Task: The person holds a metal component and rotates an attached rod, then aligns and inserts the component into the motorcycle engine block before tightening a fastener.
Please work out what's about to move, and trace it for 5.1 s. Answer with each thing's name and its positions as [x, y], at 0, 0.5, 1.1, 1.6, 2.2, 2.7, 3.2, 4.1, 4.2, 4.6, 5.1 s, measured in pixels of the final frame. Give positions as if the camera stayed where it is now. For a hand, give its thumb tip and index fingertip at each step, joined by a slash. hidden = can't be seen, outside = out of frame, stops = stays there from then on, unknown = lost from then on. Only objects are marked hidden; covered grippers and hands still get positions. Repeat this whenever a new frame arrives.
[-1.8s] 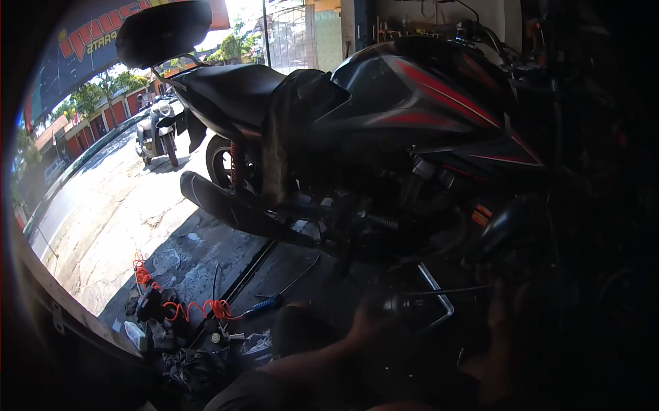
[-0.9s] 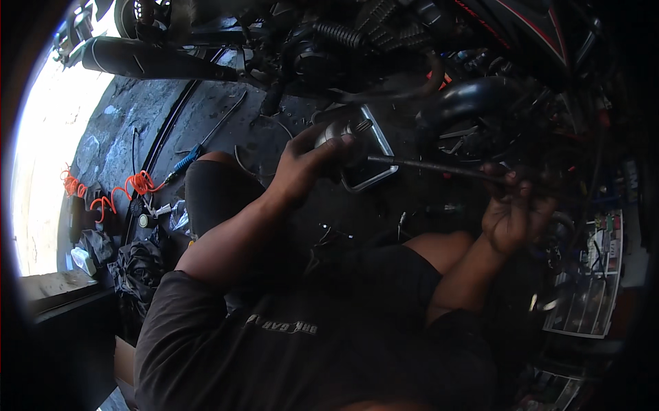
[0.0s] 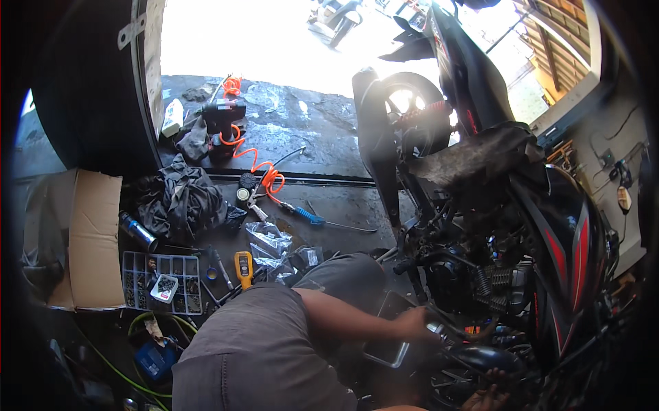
silver cylindrical starter motor: [430, 329] [431, 338] [421, 322] [411, 319] [417, 328] [420, 329] [425, 335] [421, 330] [422, 332] [425, 335] [429, 335]
long dark T-handle socket wrench: [471, 380] [481, 383] [452, 375] [465, 375] [465, 380] [474, 381] [480, 391] [482, 382] stops
left hand: [442, 343]/[439, 318] [437, 353]/[434, 328] [430, 336]/[426, 320] [416, 335]/[417, 312] [421, 341]/[418, 324] [426, 347]/[423, 329] [420, 355]/[434, 327] [422, 350]/[426, 323] [424, 349]/[426, 325] [424, 354]/[433, 328] [426, 353]/[440, 324]
right hand: [487, 388]/[493, 382] [508, 390]/[523, 378] [467, 388]/[486, 384] [483, 385]/[503, 374] [480, 381]/[491, 375] [488, 389]/[500, 382] [495, 408]/[508, 405] [497, 392]/[519, 394] [500, 393]/[521, 389] [497, 404]/[511, 396] [498, 399]/[513, 393]

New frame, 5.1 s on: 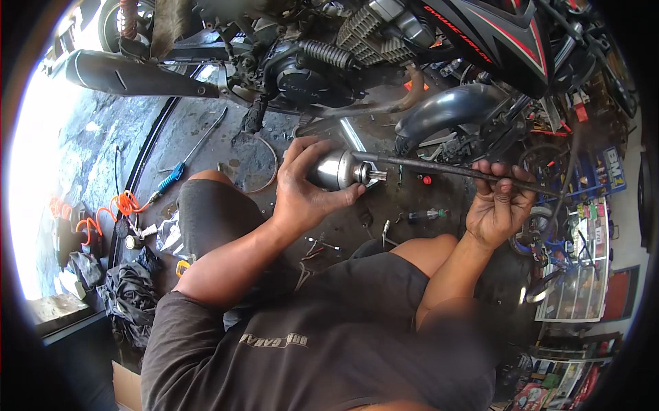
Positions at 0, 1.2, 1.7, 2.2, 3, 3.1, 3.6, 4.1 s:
silver cylindrical starter motor: [335, 170] [307, 154] [321, 144] [239, 124] [211, 112] [209, 111] [193, 117] [198, 107]
long dark T-handle socket wrench: [463, 173] [467, 184] [452, 191] [386, 200] [359, 181] [358, 180] [346, 185] [345, 182]
left hand: [356, 190]/[334, 146] [328, 171]/[312, 127] [345, 169]/[312, 97] [191, 98]/[233, 77] [210, 95]/[197, 81] [208, 94]/[193, 80] [195, 104]/[177, 82] [192, 102]/[195, 77]
right hand: [504, 183]/[519, 164] [550, 222]/[559, 205] [546, 248]/[553, 216] [484, 286]/[489, 267] [424, 236]/[411, 227] [416, 232]/[406, 222] [394, 241]/[400, 221] [400, 237]/[405, 219]

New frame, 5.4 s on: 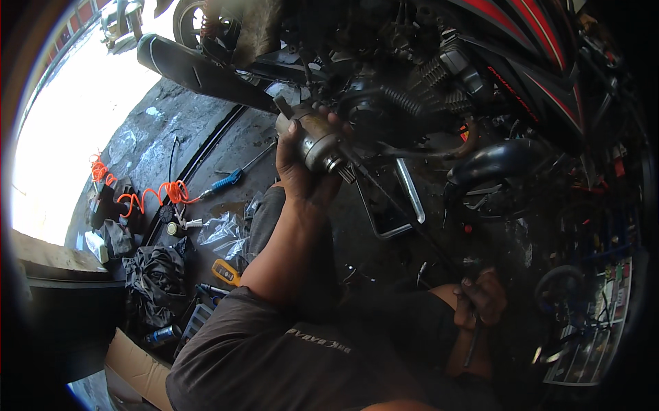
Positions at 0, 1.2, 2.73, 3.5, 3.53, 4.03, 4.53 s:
left hand: [286, 125]/[313, 109] [286, 139]/[315, 115] [308, 138]/[320, 111] [309, 122]/[335, 106] [308, 123]/[332, 108] [324, 126]/[319, 112] [323, 132]/[317, 113]
right hand: [462, 285]/[466, 280] [452, 294]/[458, 281] [454, 279]/[463, 272] [466, 294]/[469, 293] [464, 293]/[467, 292] [453, 281]/[455, 281] [445, 284]/[450, 280]

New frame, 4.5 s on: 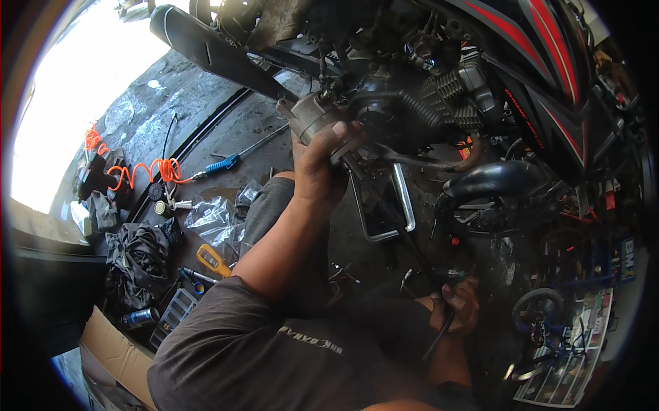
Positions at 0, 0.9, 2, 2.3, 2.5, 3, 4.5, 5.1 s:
silver cylindrical starter motor: [321, 125] [343, 142] [303, 145] [304, 144] [289, 145] [323, 161] [366, 195] [366, 197]
left hand: [340, 127]/[335, 107] [315, 129]/[348, 108] [257, 127]/[309, 108] [255, 119]/[305, 107] [234, 127]/[290, 105] [296, 165]/[306, 126] [377, 190]/[361, 163] [381, 192]/[360, 167]
right hand: [436, 292]/[442, 289] [445, 339]/[440, 336] [508, 236]/[507, 227] [412, 111]/[418, 91] [315, 134]/[312, 111] [376, 210]/[381, 197] [399, 212]/[393, 216] [398, 215]/[393, 214]

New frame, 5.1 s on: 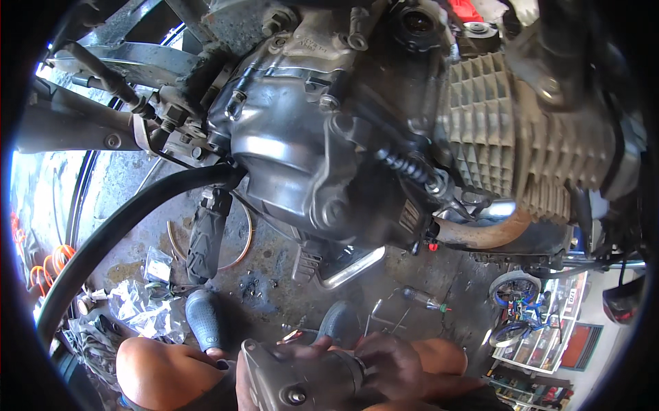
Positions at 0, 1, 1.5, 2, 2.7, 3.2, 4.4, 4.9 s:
silver cylindrical starter motor: [304, 380] outside outside [394, 207] [387, 90] [386, 78] [353, 82] [368, 72]
left hand: outside/[280, 342] outside outside [393, 218]/[383, 135] [369, 114]/[374, 75] [344, 93]/[361, 67] [302, 71]/[275, 39] [333, 38]/[339, 22]
right hand: [364, 368]/[355, 360] outside outside [381, 244]/[462, 114] [375, 128]/[451, 60] [396, 123]/[457, 38] [392, 119]/[462, 35] [395, 123]/[462, 42]

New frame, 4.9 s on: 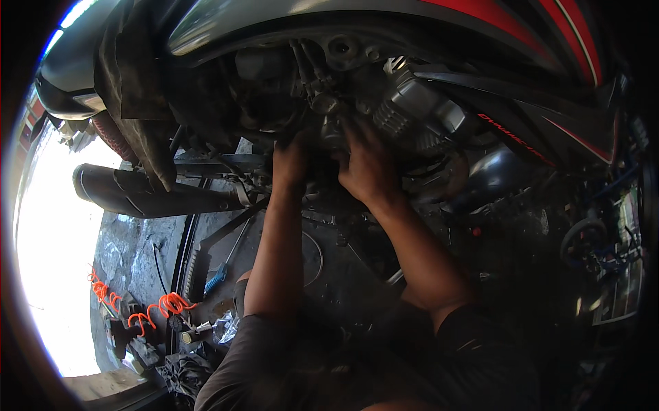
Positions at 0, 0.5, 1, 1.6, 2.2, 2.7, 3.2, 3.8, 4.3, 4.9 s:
left hand: [308, 133]/[310, 121] [305, 144]/[307, 131] [307, 138]/[304, 124] [312, 137]/[303, 121] [312, 137]/[305, 122] [322, 139]/[309, 130] [327, 143]/[309, 140] [333, 140]/[321, 116] [337, 139]/[322, 116] [333, 139]/[326, 109]
right hand: [342, 154]/[345, 110] [343, 149]/[345, 122] [342, 151]/[343, 147] [343, 149]/[345, 146] [350, 150]/[348, 140] [349, 150]/[347, 140] [351, 153]/[347, 137] [349, 155]/[347, 140] [350, 152]/[347, 140] [408, 186]/[408, 175]

